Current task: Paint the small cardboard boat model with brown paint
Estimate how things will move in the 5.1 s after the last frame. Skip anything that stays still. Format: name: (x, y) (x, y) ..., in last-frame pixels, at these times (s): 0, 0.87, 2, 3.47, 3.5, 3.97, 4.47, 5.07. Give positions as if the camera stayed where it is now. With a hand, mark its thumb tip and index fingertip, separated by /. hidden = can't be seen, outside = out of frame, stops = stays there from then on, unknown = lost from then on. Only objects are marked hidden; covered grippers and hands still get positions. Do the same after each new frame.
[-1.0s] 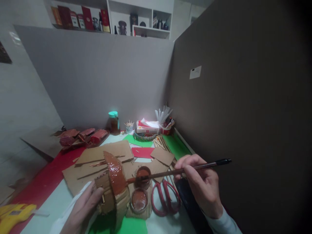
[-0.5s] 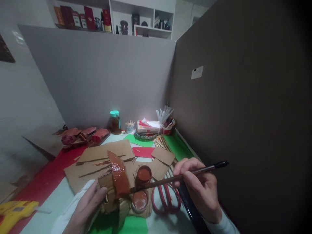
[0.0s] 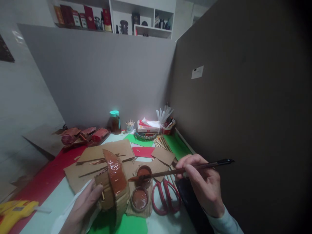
long paintbrush with black end: (179, 171) (175, 179) (172, 179) (173, 179) (173, 180) (178, 181) (177, 180) (182, 174)
right hand: (187, 162)/(184, 171) (190, 168)/(186, 177) (184, 167)/(181, 176) (183, 171)/(181, 180) (184, 170)/(181, 180) (184, 172)/(183, 184) (186, 169)/(184, 180) (188, 165)/(187, 175)

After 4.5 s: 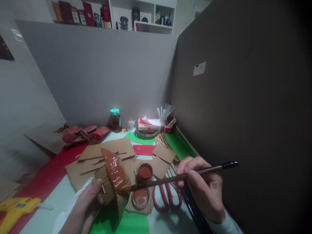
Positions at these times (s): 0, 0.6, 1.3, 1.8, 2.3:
long paintbrush with black end: (179, 177) (184, 172) (178, 171) (179, 179) (180, 179)
left hand: (102, 171)/(110, 168) (106, 182)/(104, 168) (102, 176)/(105, 168) (103, 183)/(100, 167) (106, 176)/(107, 168)
right hand: (188, 167)/(186, 177) (190, 163)/(189, 172) (187, 161)/(185, 171) (185, 172)/(185, 176) (183, 174)/(184, 180)

